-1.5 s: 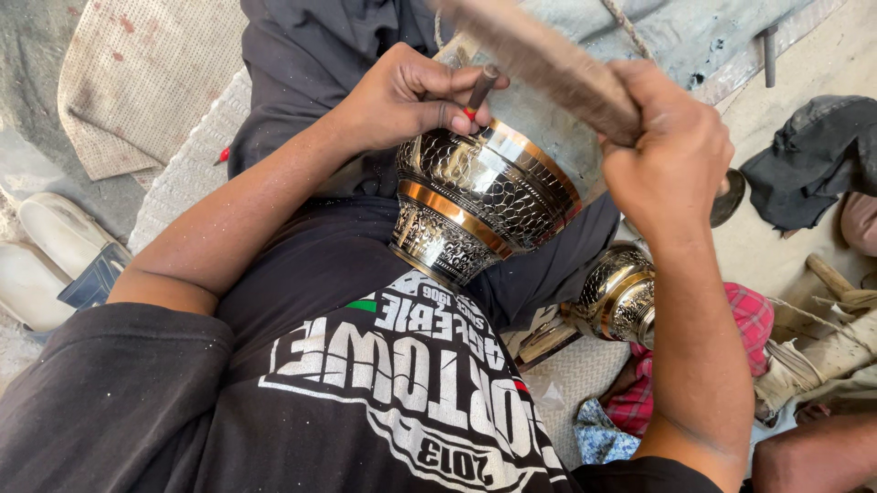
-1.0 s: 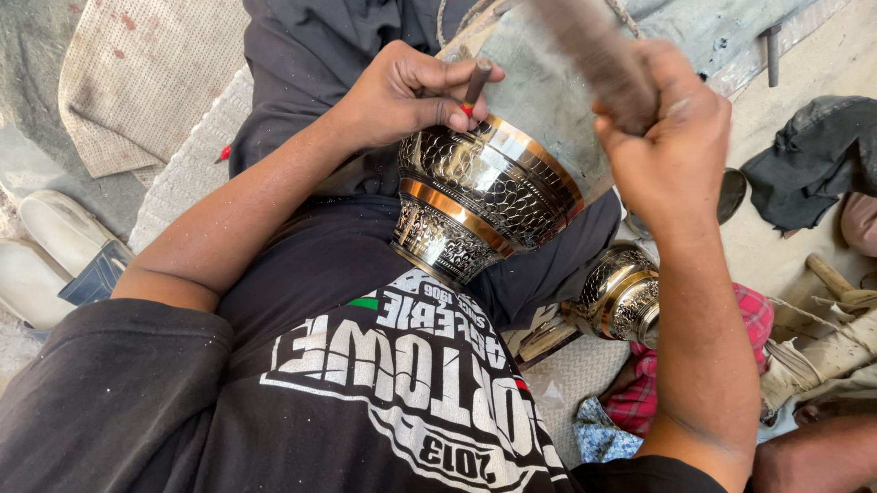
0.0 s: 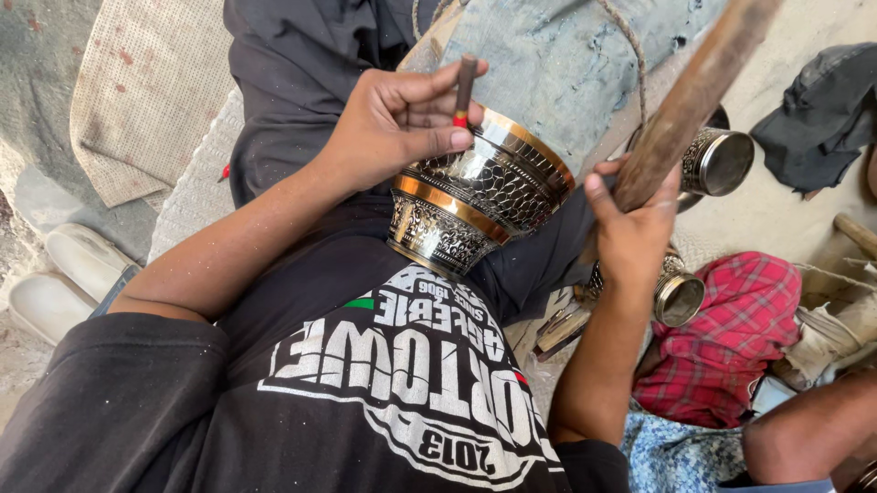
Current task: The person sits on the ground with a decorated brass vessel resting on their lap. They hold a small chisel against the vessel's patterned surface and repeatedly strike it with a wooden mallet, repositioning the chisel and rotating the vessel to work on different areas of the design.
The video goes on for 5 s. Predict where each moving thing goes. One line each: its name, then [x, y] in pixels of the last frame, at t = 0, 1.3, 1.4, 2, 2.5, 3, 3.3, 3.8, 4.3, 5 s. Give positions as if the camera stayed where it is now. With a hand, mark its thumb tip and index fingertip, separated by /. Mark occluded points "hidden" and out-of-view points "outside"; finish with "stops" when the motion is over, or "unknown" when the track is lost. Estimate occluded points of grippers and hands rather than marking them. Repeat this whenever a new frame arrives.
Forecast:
small chisel with red band: [465, 93] [460, 174] [464, 162] [448, 173] [442, 184] [442, 186] [458, 194] [449, 209] [435, 198] [436, 195]
wooden mallet stick: [685, 107] [545, 168] [562, 139] [526, 166] [545, 185] [526, 178] [553, 175] [561, 202] [644, 212] [602, 207]
left hand: [463, 135]/[478, 63] [466, 172]/[475, 158] [460, 171]/[475, 154] [450, 186]/[461, 168] [448, 199]/[456, 186] [446, 193]/[456, 173] [450, 197]/[469, 178] [457, 216]/[464, 201] [444, 211]/[452, 191] [440, 205]/[452, 192]
right hand: [589, 175]/[638, 146] [639, 209]/[618, 177] [630, 204]/[619, 166] [622, 230]/[609, 190] [610, 240]/[596, 204] [622, 246]/[607, 206] [634, 247]/[625, 203] [591, 247]/[591, 221] [607, 247]/[606, 218] [598, 235]/[579, 216]

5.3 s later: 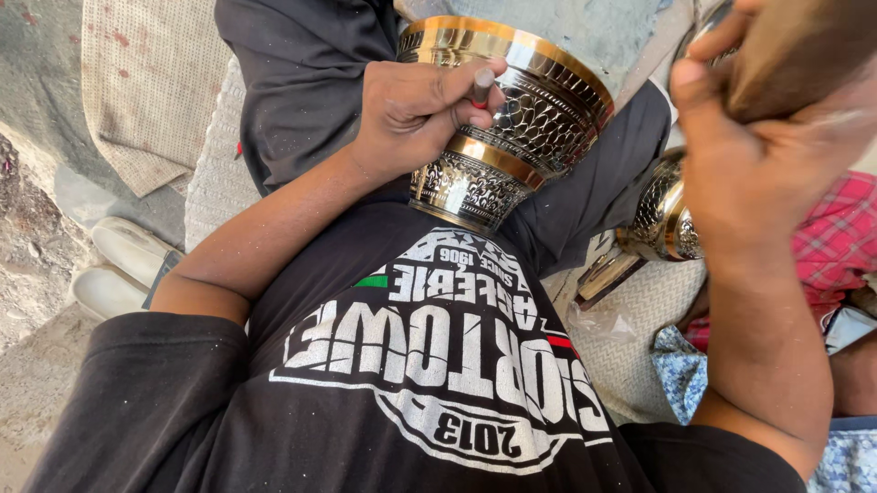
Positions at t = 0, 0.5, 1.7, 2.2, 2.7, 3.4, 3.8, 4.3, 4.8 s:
small chisel with red band: [481, 89] [468, 75] [451, 106] [444, 110] [449, 109] [493, 92] [491, 96] stops
wooden mallet stick: [802, 55] [656, 43] [528, 69] [535, 76] [532, 83] [763, 82] [581, 71] [707, 92] [682, 102]
left hand: [480, 100]/[498, 67] [477, 98]/[485, 52] [470, 128]/[470, 97] [460, 131]/[464, 119] [459, 131]/[465, 102] [490, 115]/[509, 66] [491, 119]/[510, 67] [488, 116]/[507, 77] [479, 119]/[506, 89]
right hand: [711, 117]/[686, 58] [762, 118]/[747, 55] [699, 139]/[682, 95] [691, 154]/[663, 108] [700, 151]/[664, 80] [700, 124]/[734, 71] [688, 124]/[680, 69] [687, 124]/[674, 77] [664, 131]/[669, 103]

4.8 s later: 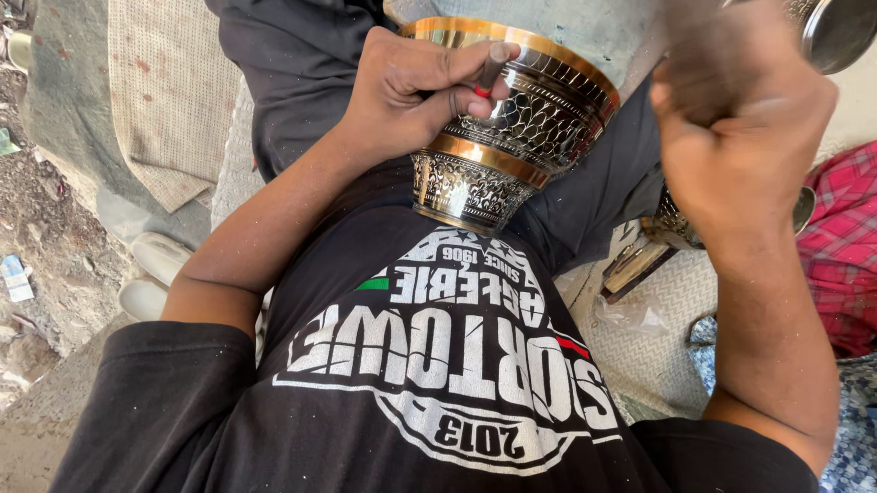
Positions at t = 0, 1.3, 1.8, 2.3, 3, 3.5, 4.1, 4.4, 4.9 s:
small chisel with red band: [491, 73] [512, 52] [533, 31] [536, 48] [535, 52] [529, 54] [539, 46] [540, 36] [562, 30]
wooden mallet stick: [706, 58] [816, 41] [761, 7] [655, 25] [793, 9] [637, 51] [702, 43] [693, 21] [757, 3]
left hand: [482, 97]/[506, 60] [503, 81]/[523, 26] [516, 70]/outside [518, 74]/[551, 19] [515, 86]/[552, 28] [516, 82]/[554, 29] [521, 71]/[558, 21] [518, 65]/[554, 6] [535, 73]/[576, 6]
right hand: [687, 93]/[690, 60] [716, 54]/[726, 28] [649, 117]/[712, 57] [709, 77]/[723, 33] [672, 97]/[729, 45] [717, 96]/[700, 76] [696, 111]/[712, 87] [702, 89]/[729, 46] [729, 89]/[772, 33]

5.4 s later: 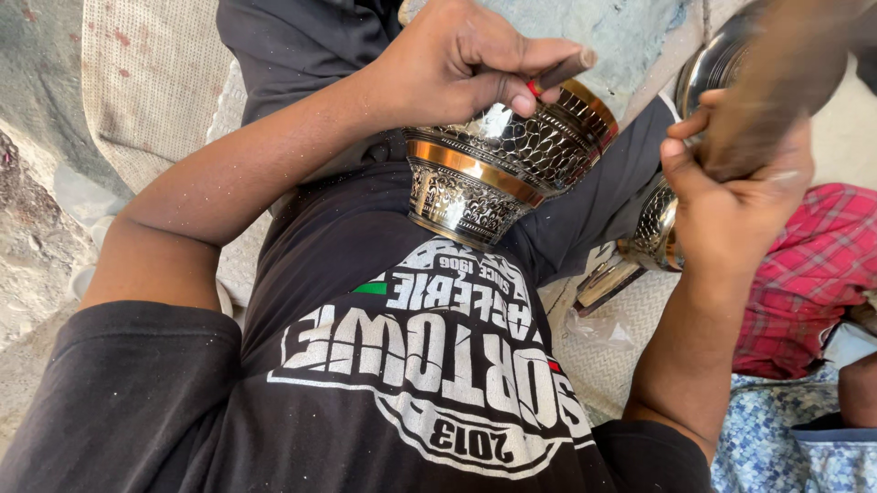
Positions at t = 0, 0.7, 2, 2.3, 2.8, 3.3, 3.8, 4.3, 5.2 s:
small chisel with red band: [559, 74] [547, 79] [547, 85] [549, 82] [566, 83] [568, 87] [541, 68] [547, 69] [550, 62]
wooden mallet stick: [774, 85] [723, 107] [665, 120] [691, 119] [714, 110] [665, 107] [786, 71] [801, 61] [702, 54]
left hand: [528, 98]/[575, 53] [521, 102]/[563, 61] [519, 105]/[553, 68] [520, 106]/[559, 62] [539, 112]/[582, 64] [537, 108]/[590, 65] [527, 97]/[558, 40] stops
right hand: [666, 139]/[718, 103] [669, 159]/[692, 121] [689, 180]/[694, 145] [673, 185]/[695, 155] [694, 174]/[720, 135] [677, 178]/[699, 151] [729, 133]/[785, 77] [683, 110]/[719, 62] [716, 120]/[723, 90]

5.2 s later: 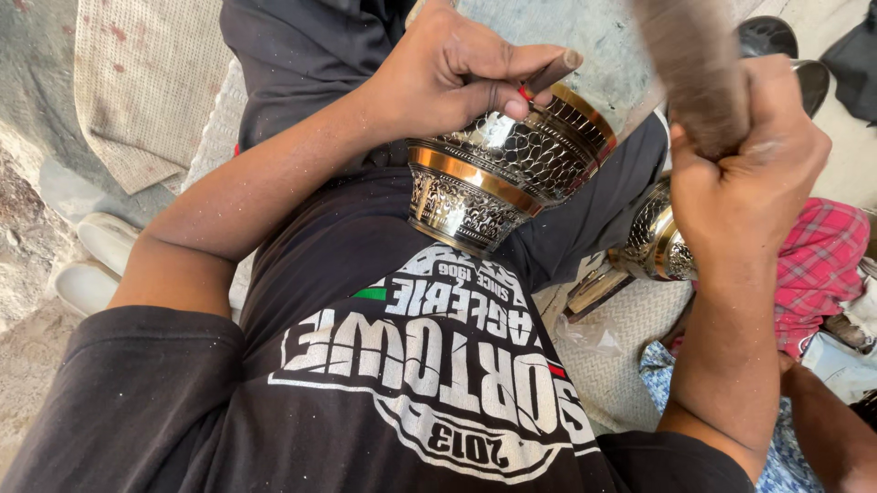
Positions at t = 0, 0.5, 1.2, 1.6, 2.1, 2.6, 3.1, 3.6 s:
small chisel with red band: [548, 77] [551, 68] [557, 62] [558, 59] [543, 43] [535, 45] [526, 45] [520, 48]
wooden mallet stick: [692, 75] [714, 59] [785, 58] [817, 57] [681, 48] [684, 38] [736, 31] [694, 61]
left hand: [526, 100]/[561, 54] [532, 99]/[562, 54] [537, 91]/[571, 37] [533, 89]/[569, 36] [529, 79]/[548, 37] [526, 79]/[534, 54] [516, 87]/[533, 33] [507, 87]/[522, 56]
right hand: [705, 139]/[712, 110] [687, 112]/[721, 76] [675, 109]/[727, 66] [691, 121]/[726, 82] [737, 134]/[741, 89] [724, 108]/[749, 59] [722, 94]/[725, 41] [714, 109]/[721, 63]

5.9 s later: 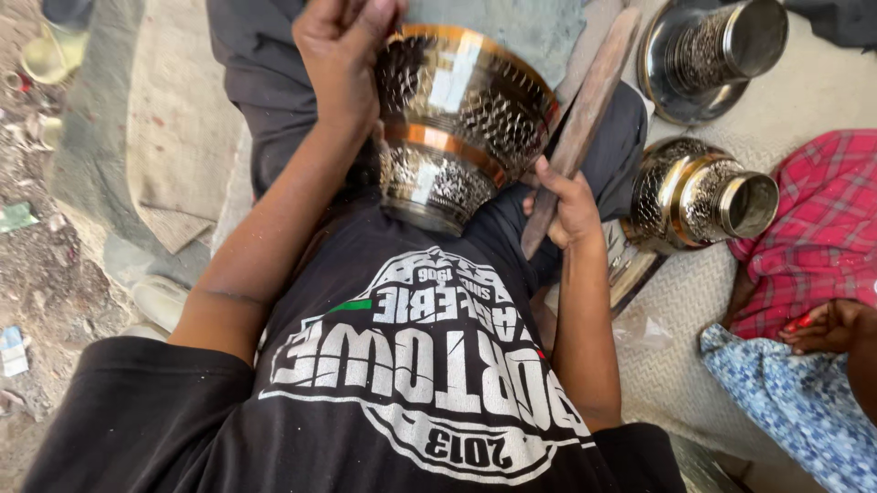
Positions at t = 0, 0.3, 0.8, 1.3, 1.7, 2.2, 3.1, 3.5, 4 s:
engraved brass vessel: [452, 126] [454, 122] [460, 109] stops
small chisel with red band: hidden [400, 11] [520, 165] [520, 175] [519, 175] [508, 163] hidden hidden [500, 139]
wooden mallet stick: [581, 130] [589, 134] [617, 171] [587, 175] [601, 168] [617, 177] [564, 180] [571, 172] [639, 132]
right hand: [537, 151]/[533, 159] [549, 169]/[551, 165] [538, 232]/[579, 205] [573, 221]/[602, 207] [589, 222]/[619, 208] [600, 221]/[622, 202] [613, 214]/[627, 184] [618, 210]/[632, 175] [627, 188]/[653, 156]

